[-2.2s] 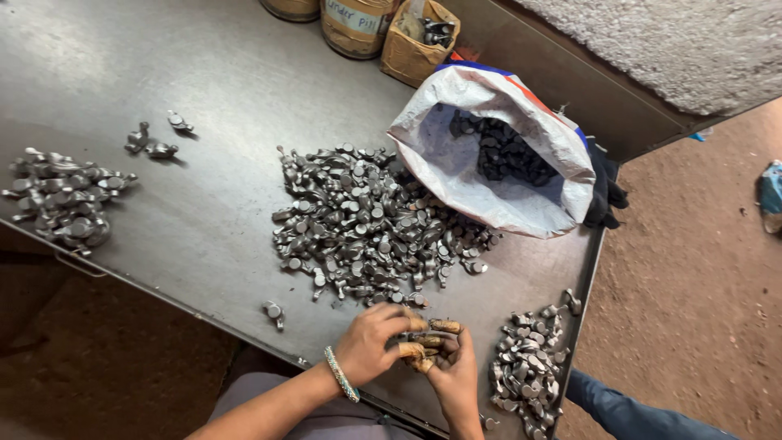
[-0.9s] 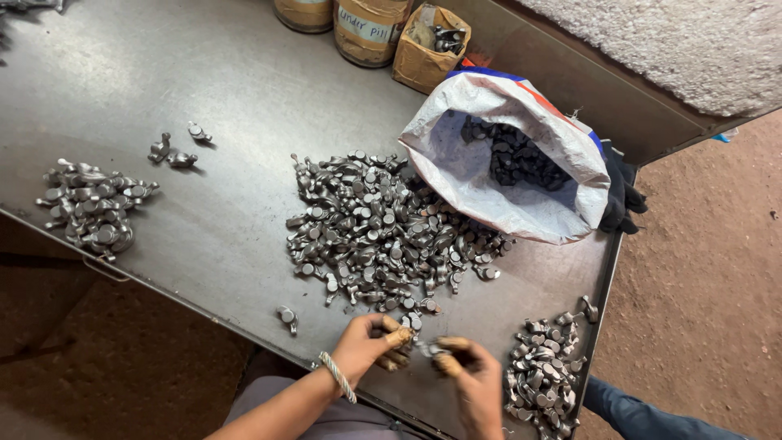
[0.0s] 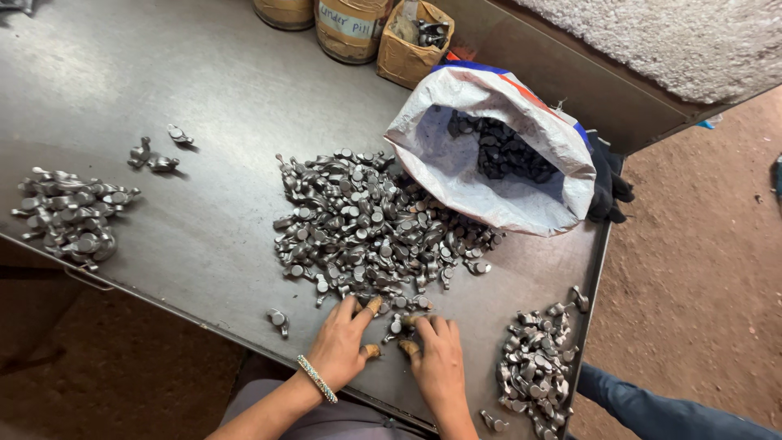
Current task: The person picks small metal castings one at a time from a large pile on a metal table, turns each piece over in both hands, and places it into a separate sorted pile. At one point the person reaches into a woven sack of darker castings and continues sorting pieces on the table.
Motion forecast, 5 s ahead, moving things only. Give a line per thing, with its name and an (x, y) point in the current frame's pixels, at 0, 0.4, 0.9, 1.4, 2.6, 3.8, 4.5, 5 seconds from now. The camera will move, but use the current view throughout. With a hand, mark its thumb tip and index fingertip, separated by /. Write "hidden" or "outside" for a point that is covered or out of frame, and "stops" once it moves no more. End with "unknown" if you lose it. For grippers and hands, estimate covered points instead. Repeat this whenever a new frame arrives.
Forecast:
small metal casting: (401, 332) (425, 348) (429, 342) (421, 340) (442, 347) (536, 348) hidden hidden
small metal casting: hidden hidden hidden hidden hidden (403, 335) (404, 341) (471, 356)
left hand: (373, 350)/(378, 301) (387, 352)/(386, 309) (403, 365)/(399, 322) (405, 347)/(402, 333) (409, 347)/(405, 333) (398, 352)/(394, 324) (385, 356)/(379, 328) (399, 362)/(399, 336)
right hand: (411, 349)/(413, 324) (437, 359)/(438, 341) (443, 343)/(452, 329) (441, 342)/(443, 329) (439, 353)/(447, 336) (534, 355)/(555, 348) (414, 355)/(423, 336) (480, 359)/(474, 325)

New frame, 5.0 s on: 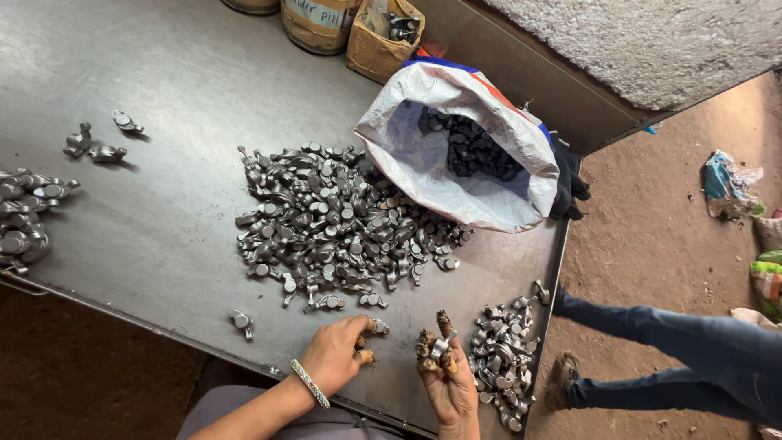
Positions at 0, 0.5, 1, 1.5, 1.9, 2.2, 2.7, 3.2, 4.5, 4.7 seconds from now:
small metal casting: (440, 347) (424, 347) (381, 339) (372, 326) (377, 329) (381, 331) (365, 335) hidden hidden hidden
small metal casting: hidden hidden hidden hidden hidden hidden (360, 316) (392, 324) (399, 335) hidden
left hand: (369, 356)/(369, 330) (378, 345)/(372, 326) (373, 323)/(373, 312) (363, 313)/(359, 310) (363, 316)/(359, 321) (367, 318)/(360, 328) (325, 325)/(317, 301) (364, 342)/(353, 321) (369, 331)/(376, 342) (359, 334)/(348, 329)
right hand: (448, 350)/(442, 317) (434, 350)/(431, 322) (395, 337)/(391, 316) (379, 339)/(390, 323) (396, 333)/(392, 320) (391, 334)/(388, 323) (371, 345)/(362, 320) (410, 327)/(405, 311) (408, 322)/(406, 326) (400, 335)/(408, 326)

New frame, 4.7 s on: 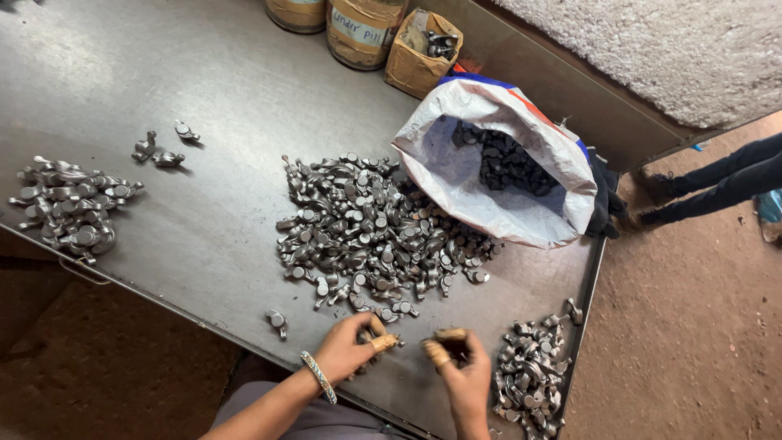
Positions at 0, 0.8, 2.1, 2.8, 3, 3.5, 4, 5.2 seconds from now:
small metal casting: (393, 341) (408, 343) (415, 352) (481, 362) (548, 373) hidden hidden hidden
left hand: (392, 341)/(381, 335) (380, 333)/(377, 311) (391, 345)/(390, 318) (379, 345)/(375, 319) (378, 346)/(377, 317) (395, 344)/(390, 316) (405, 344)/(395, 332) (389, 329)/(386, 337)
right hand: (432, 344)/(440, 336) (415, 353)/(432, 339) (432, 365)/(432, 336) (473, 367)/(495, 348) (539, 374)/(564, 362) (427, 343)/(436, 328) (432, 347)/(440, 327) (431, 348)/(437, 336)

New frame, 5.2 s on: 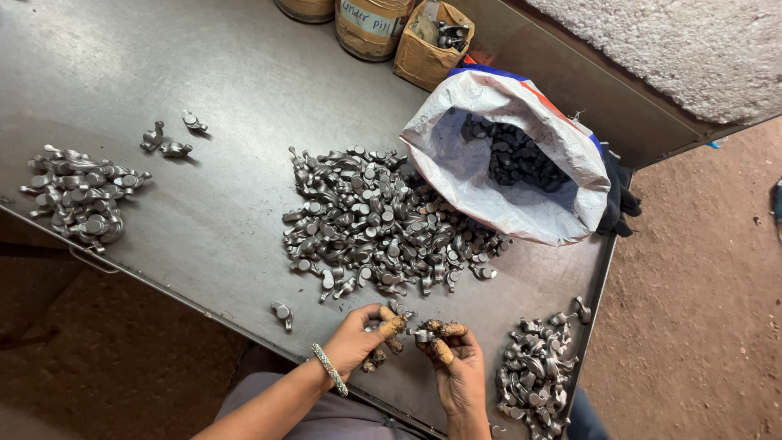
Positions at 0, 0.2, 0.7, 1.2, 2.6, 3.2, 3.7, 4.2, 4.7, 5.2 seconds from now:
small metal casting: (422, 335) (420, 337) (417, 337) (414, 337) (448, 339) (505, 344) hidden hidden hidden hidden
left hand: (398, 322)/(395, 329) (403, 331)/(397, 333) (400, 333)/(409, 342) (398, 335)/(403, 349) (374, 309)/(378, 323) (378, 327)/(384, 314) (328, 289)/(326, 258) (340, 300)/(336, 271) (371, 309)/(370, 282) (376, 305)/(373, 284)
right hand: (439, 342)/(446, 330) (438, 342)/(442, 330) (439, 332)/(431, 326) (436, 335)/(428, 332) (459, 346)/(461, 326) (502, 350)/(508, 332) (487, 315)/(492, 301) (372, 296)/(373, 280) (445, 324)/(448, 308) (454, 339)/(453, 313)

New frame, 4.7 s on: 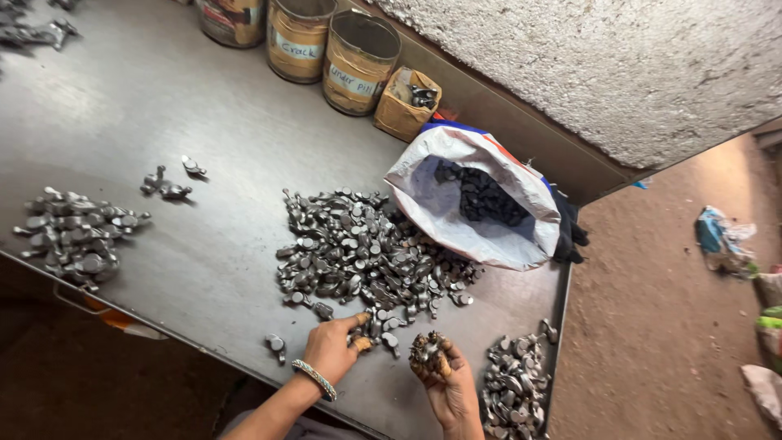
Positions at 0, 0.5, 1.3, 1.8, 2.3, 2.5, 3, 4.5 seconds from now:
small metal casting: (429, 350) (439, 359) (424, 370) (415, 373) (413, 378) (414, 369) (409, 373) hidden
handful of metal castings: hidden hidden (391, 392) (381, 394) (378, 398) (378, 398) (379, 397) (363, 382)
left hand: (369, 341)/(366, 316) (374, 337)/(370, 317) (411, 362)/(414, 368) (402, 358)/(408, 373) (403, 364)/(408, 374) (404, 370)/(401, 370) (402, 363)/(411, 387) (385, 367)/(380, 371)
right hand: (437, 352)/(437, 337) (447, 364)/(443, 341) (434, 378)/(440, 352) (438, 377)/(442, 363) (439, 378)/(446, 364) (431, 370)/(437, 358) (427, 355)/(423, 350) (413, 373)/(416, 352)

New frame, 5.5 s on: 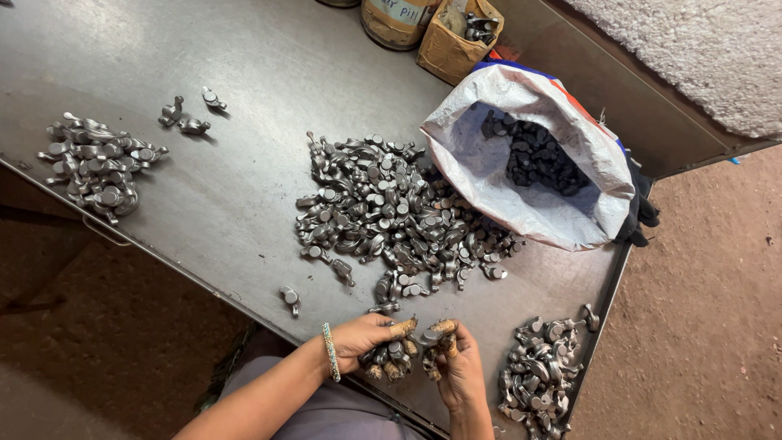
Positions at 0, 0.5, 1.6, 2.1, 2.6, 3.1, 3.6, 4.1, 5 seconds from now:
small metal casting: (431, 337) (432, 338) (433, 326) (403, 316) (439, 347) (435, 342) (434, 327) (445, 322) (425, 328)
handful of metal castings: (389, 352) (391, 355) (381, 303) (392, 317) (399, 325) (401, 334) (461, 249) hidden hidden
left hand: (410, 324)/(413, 339) (416, 324)/(422, 344) (358, 258)/(412, 273) (381, 283)/(423, 289) (383, 289)/(421, 299) (397, 301)/(427, 314) (464, 199)/(486, 221) (466, 289)/(465, 269) (408, 321)/(412, 319)
right hand: (448, 333)/(438, 326) (452, 325)/(442, 325) (432, 330)/(447, 323) (398, 335)/(418, 319) (451, 351)/(450, 328) (442, 352)/(443, 331) (445, 340)/(459, 323) (441, 324)/(448, 315) (435, 343)/(443, 321)

